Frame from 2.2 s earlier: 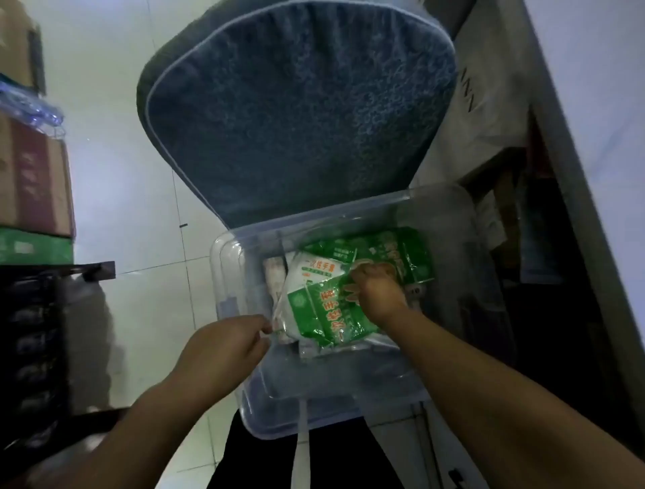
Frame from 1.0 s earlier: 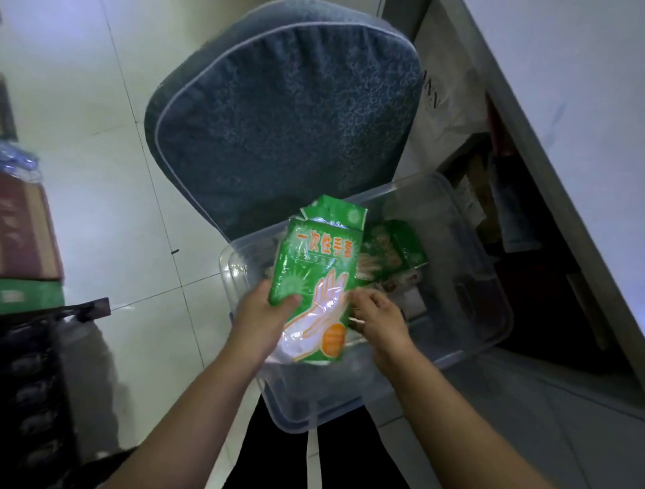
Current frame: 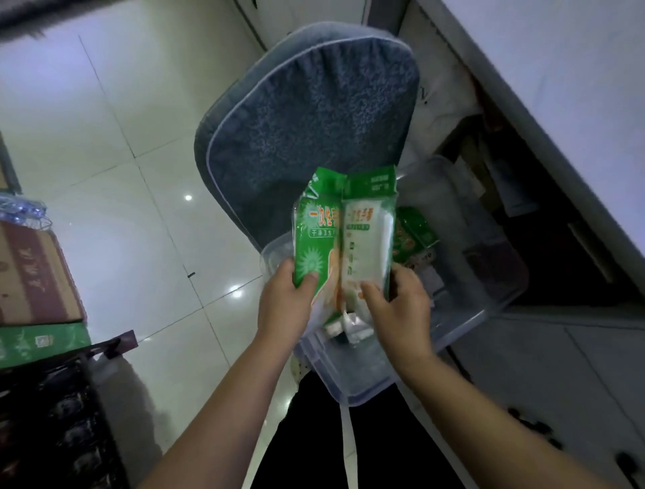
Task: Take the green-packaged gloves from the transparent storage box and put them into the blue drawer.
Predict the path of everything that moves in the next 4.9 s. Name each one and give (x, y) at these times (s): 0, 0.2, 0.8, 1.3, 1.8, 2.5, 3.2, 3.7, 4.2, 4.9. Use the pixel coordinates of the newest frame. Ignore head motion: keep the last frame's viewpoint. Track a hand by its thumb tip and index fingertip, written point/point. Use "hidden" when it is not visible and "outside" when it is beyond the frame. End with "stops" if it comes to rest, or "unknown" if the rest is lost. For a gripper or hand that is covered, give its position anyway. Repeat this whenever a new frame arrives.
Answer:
green disposable glove pack: (319, 247) (356, 238) (634, 367) hidden hidden hidden hidden hidden hidden hidden
green disposable glove pack: (368, 242) (390, 246) outside hidden hidden hidden outside outside outside outside
left hand: (314, 269)/(314, 265) (361, 270)/(369, 270) (632, 457)/outside outside unknown
right hand: (365, 282)/(372, 274) (370, 296)/(379, 260) outside unknown

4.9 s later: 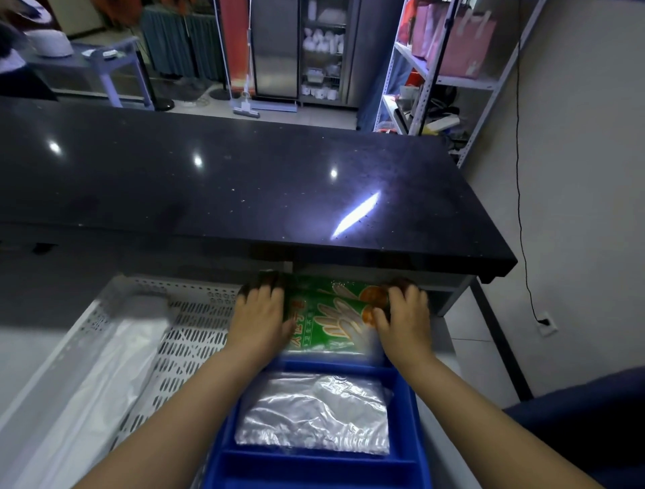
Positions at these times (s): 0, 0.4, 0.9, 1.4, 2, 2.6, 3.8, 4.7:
green disposable glove pack: (331, 318) (328, 318) (326, 318) (326, 310) (327, 307) (318, 305) stops
left hand: (293, 318)/(281, 290) (292, 330)/(287, 293) (294, 336)/(287, 294) (309, 351)/(304, 355) (309, 338)/(303, 317) (272, 384)/(269, 334) outside/(212, 424) outside
right hand: (377, 311)/(384, 300) (373, 318)/(375, 305) (372, 330)/(374, 310) (338, 353)/(329, 334) (346, 345)/(344, 332) (355, 388)/(347, 380) (253, 482)/(245, 478) outside

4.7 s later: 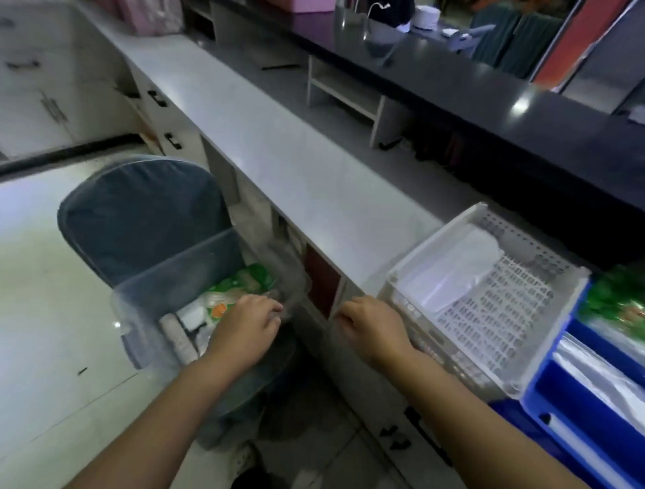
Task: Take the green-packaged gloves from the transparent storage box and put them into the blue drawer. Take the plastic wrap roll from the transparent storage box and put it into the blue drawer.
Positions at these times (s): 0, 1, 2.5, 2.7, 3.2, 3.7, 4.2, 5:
white printed plastic wrap roll: hidden (238, 279) (113, 316) (85, 337) (70, 349) (104, 291) (265, 227) (556, 317)
white printed plastic wrap roll: (178, 338) (178, 338) (178, 338) (178, 338) (166, 336) (174, 282) (310, 261) outside
left hand: (276, 312)/(283, 303) (145, 299)/(149, 296) (107, 317)/(95, 325) (84, 338)/(71, 347) (74, 350)/(51, 361) (97, 306)/(77, 299) (252, 242)/(243, 224) (568, 347)/(552, 313)
right hand: (337, 314)/(335, 318) (224, 298)/(215, 300) (154, 285)/(149, 290) (158, 323)/(164, 329) (150, 336)/(162, 334) (157, 288)/(169, 280) (303, 264)/(312, 248) outside

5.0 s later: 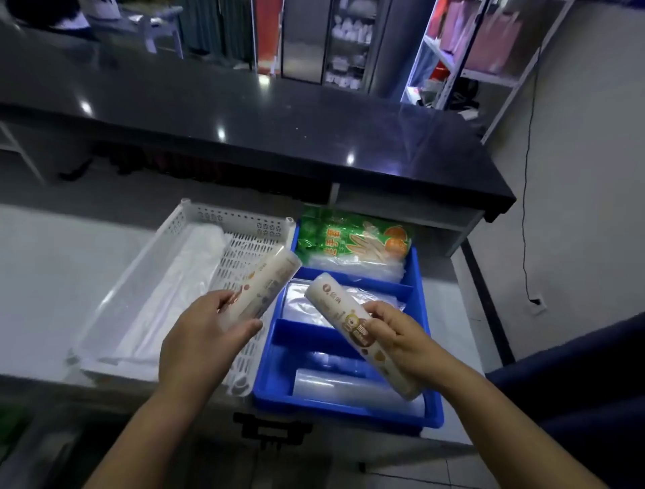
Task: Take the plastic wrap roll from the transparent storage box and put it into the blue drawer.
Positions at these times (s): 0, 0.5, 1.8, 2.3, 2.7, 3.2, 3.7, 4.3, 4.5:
white printed plastic wrap roll: (259, 288) (276, 287) (312, 301) (379, 384) (349, 399) stops
white printed plastic wrap roll: (361, 335) (345, 355) (375, 361) (375, 361) (379, 364) hidden hidden hidden hidden
clear cling film roll with cardboard core: (358, 392) (358, 392) (405, 314) (471, 312) (451, 319) (366, 365) (341, 365) (353, 365) (347, 367)
left hand: (261, 320)/(239, 295) (276, 318)/(253, 288) (289, 327)/(289, 289) (354, 392)/(368, 356) (341, 377)/(356, 356) (268, 309)/(292, 303) (308, 333)/(317, 319) (336, 362)/(328, 329) (330, 348)/(323, 320)
right hand: (363, 323)/(353, 317) (343, 371)/(346, 341) (407, 290)/(425, 248) (457, 283)/(494, 244) (430, 293)/(463, 251) (303, 360)/(293, 318) (360, 344)/(355, 318) (382, 357)/(378, 347) (360, 338)/(353, 338)

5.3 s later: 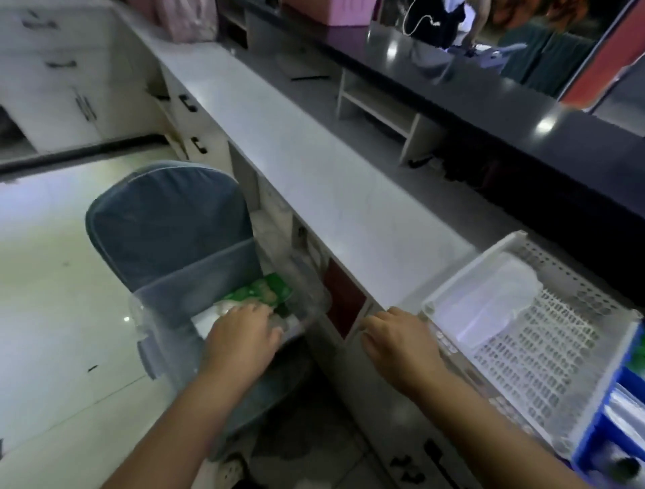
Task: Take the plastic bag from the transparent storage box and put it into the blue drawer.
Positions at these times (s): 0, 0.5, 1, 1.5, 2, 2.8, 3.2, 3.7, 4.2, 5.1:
folded bundle of clear plastic bags: hidden (247, 346) (247, 346) (236, 354) (212, 310) (159, 332) (147, 344) (148, 334) (194, 287) (460, 307)
folded bundle of clear plastic bags: hidden hidden hidden hidden (181, 270) (181, 270) (184, 297) (139, 243) (29, 157) outside
left hand: (279, 323)/(273, 313) (133, 307)/(135, 305) (151, 312)/(152, 314) (166, 327)/(166, 322) (186, 298)/(173, 292) (150, 309)/(143, 306) (139, 320)/(134, 318) (130, 305)/(126, 308) (169, 254)/(186, 260) (520, 333)/(503, 328)
right hand: (362, 334)/(362, 340) (244, 313)/(247, 315) (235, 320)/(231, 320) (229, 343)/(225, 332) (202, 285)/(193, 279) (230, 315)/(231, 314) (240, 343)/(239, 332) (212, 301)/(221, 298) (200, 257)/(201, 251) (504, 377)/(506, 362)

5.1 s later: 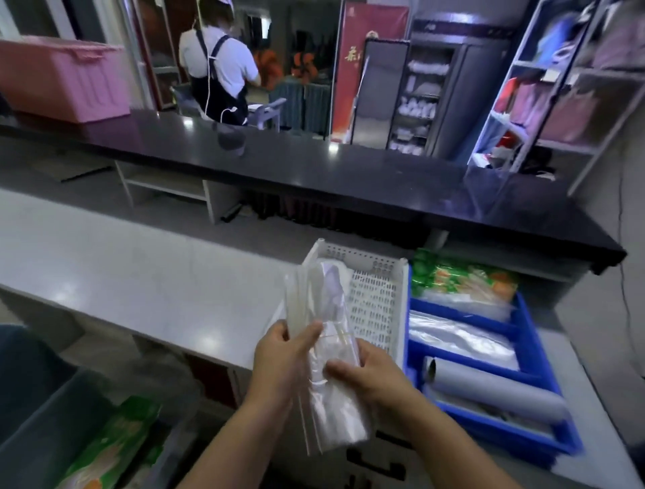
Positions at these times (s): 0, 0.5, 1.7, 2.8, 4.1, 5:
folded bundle of clear plastic bags: (333, 355) (637, 375) (567, 230) (569, 227) (557, 245) (527, 264)
shiny flat stack of clear bags: (462, 340) (462, 340) (462, 340) (462, 340) (478, 337) (486, 342)
left hand: (320, 325)/(314, 326) (434, 293)/(424, 309) (487, 317)/(500, 279) (449, 292)/(451, 280) (471, 325)/(462, 321) (467, 332)/(463, 328)
right hand: (323, 366)/(321, 352) (462, 382)/(457, 366) (514, 292)/(511, 289) (546, 304)/(540, 296) (545, 289)/(552, 285) (473, 331)/(467, 321)

